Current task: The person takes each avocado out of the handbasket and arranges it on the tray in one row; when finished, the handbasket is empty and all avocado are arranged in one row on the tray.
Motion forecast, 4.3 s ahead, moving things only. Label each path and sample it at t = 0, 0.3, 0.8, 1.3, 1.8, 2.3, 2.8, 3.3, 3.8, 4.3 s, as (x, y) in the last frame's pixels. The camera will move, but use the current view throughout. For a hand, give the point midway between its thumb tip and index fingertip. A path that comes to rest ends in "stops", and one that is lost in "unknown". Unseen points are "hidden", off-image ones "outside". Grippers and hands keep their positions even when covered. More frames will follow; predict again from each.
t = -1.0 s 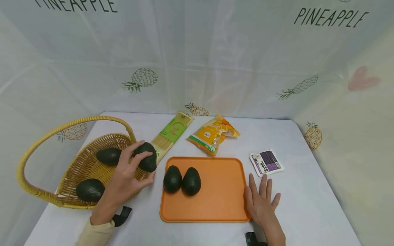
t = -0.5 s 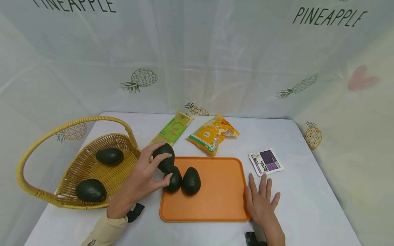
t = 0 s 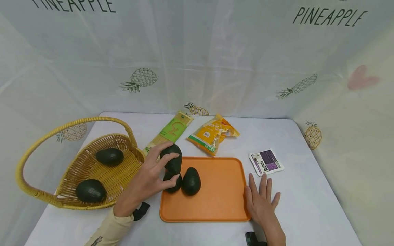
dark green avocado: (172, 159) (176, 160) (184, 161) (192, 163) (199, 168) (206, 173) (209, 178) stops
left hand: (178, 168) (184, 169) (192, 169) (199, 171) (207, 174) (213, 180) (216, 185) (215, 186) (215, 189) (216, 190)

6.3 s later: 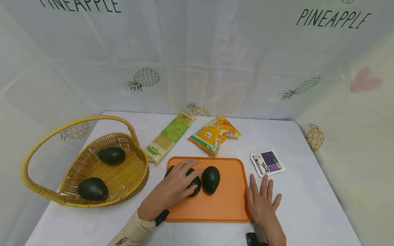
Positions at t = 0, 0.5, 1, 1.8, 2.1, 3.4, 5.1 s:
left hand: (201, 182) (190, 175) (178, 170) (153, 170) (139, 166) (98, 183) unknown

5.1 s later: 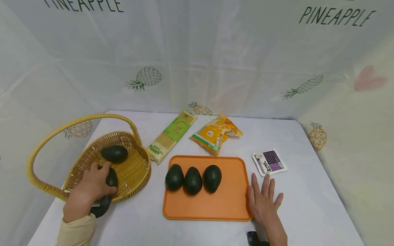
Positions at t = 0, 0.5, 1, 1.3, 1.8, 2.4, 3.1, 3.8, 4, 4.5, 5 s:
dark green avocado: hidden (116, 155) (126, 158) (133, 158) (149, 158) (171, 158) (195, 160) (212, 166) (218, 168) (229, 173) (233, 175)

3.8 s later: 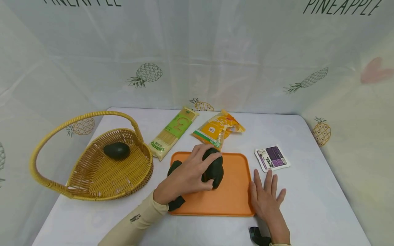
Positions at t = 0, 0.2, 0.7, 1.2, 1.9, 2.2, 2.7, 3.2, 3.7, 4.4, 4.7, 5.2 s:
dark green avocado: (212, 163) (218, 165) (229, 170) (233, 172) (233, 174) (230, 173) stops
left hand: (218, 169) (224, 171) (234, 176) (238, 179) (240, 181) (236, 180) (236, 180) (239, 182) (239, 177) (227, 159) (225, 159) (193, 150)

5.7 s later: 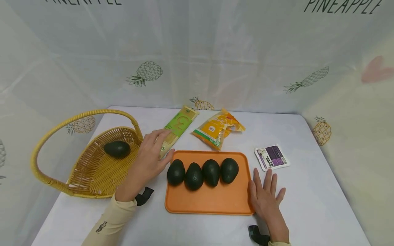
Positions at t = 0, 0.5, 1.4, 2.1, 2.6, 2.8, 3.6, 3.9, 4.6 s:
dark green avocado: (117, 149) (117, 149) (121, 149) (121, 150) (121, 148) (122, 148) (124, 147) (127, 145) (137, 149)
left hand: (172, 141) (150, 142) (127, 148) (123, 151) (122, 148) (124, 150) (126, 149) (129, 147) (140, 152)

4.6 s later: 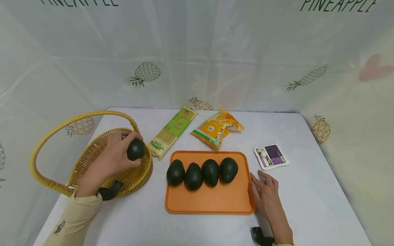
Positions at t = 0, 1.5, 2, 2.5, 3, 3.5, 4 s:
dark green avocado: (135, 150) (192, 162) (210, 163) (226, 167) (235, 167) (244, 167) (249, 169)
left hand: (139, 152) (198, 171) (215, 172) (232, 178) (243, 176) (250, 176) (255, 178)

